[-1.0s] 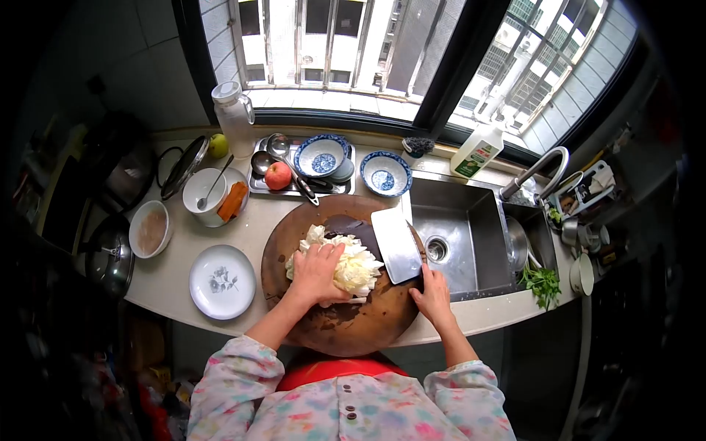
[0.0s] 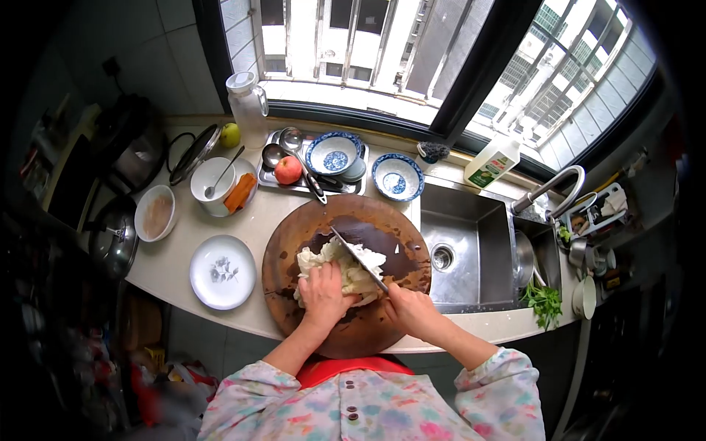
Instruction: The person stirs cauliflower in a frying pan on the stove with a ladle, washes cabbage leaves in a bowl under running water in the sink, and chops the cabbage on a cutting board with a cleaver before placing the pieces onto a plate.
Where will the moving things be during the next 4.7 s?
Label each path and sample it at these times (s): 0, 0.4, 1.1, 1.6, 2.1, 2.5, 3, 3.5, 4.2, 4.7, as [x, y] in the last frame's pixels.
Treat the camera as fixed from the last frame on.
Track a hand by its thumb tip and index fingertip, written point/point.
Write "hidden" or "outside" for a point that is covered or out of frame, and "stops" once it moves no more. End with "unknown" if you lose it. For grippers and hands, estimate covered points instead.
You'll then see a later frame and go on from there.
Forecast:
steel cleaver with wooden handle: [362, 262] [369, 259] [345, 264] [345, 282] [335, 275] [350, 277] [319, 293] [404, 271] [411, 272] [412, 274]
left hand: [355, 296]/[337, 265] [353, 297]/[338, 267] [350, 296]/[337, 281] [337, 308]/[319, 282] [335, 307]/[321, 291] [332, 325]/[309, 300] [319, 313]/[315, 310] [348, 332]/[317, 294] [313, 287]/[308, 275] [287, 283]/[284, 265]
right hand: [386, 302]/[396, 298] [395, 306]/[400, 301] [371, 300]/[378, 296] [380, 326]/[385, 320] [361, 310]/[369, 306] [377, 323]/[384, 320] [352, 322]/[362, 320] [415, 304]/[415, 313] [412, 300]/[426, 307] [345, 321]/[359, 295]

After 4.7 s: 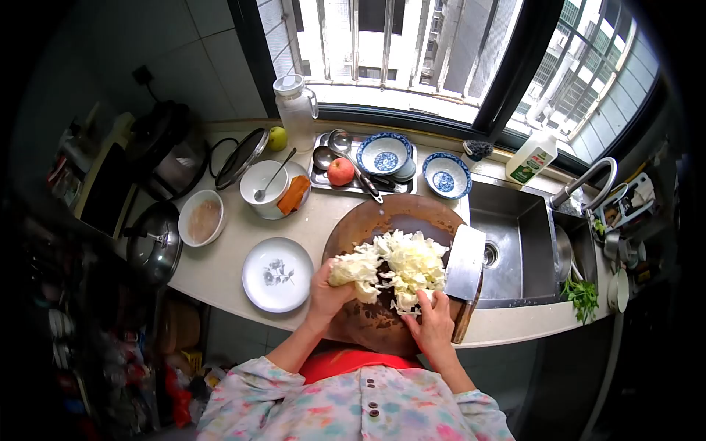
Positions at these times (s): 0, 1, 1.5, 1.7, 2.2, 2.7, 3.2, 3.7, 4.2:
pale cabbage leaves: [392, 268] [408, 264] [408, 264] [408, 264] [408, 264] [407, 264] [410, 267] [410, 272] [277, 274]
handful of chopped cabbage: [355, 272] [279, 270] [277, 269] [284, 271] [286, 284] [272, 279] stops
left hand: [353, 282]/[351, 264] [282, 292]/[269, 256] [280, 284]/[274, 256] [293, 276]/[290, 262] [288, 278]/[285, 272] [382, 275]/[374, 250] [420, 251]/[417, 251] [406, 248]/[405, 251] [264, 249]/[265, 253]
right hand: [407, 318]/[422, 291] [317, 303]/[315, 287] [291, 294]/[287, 282] [295, 294]/[296, 284] [303, 299]/[305, 292] [444, 270]/[458, 255] [429, 252]/[430, 243] [417, 249]/[415, 240] [273, 247]/[272, 244]

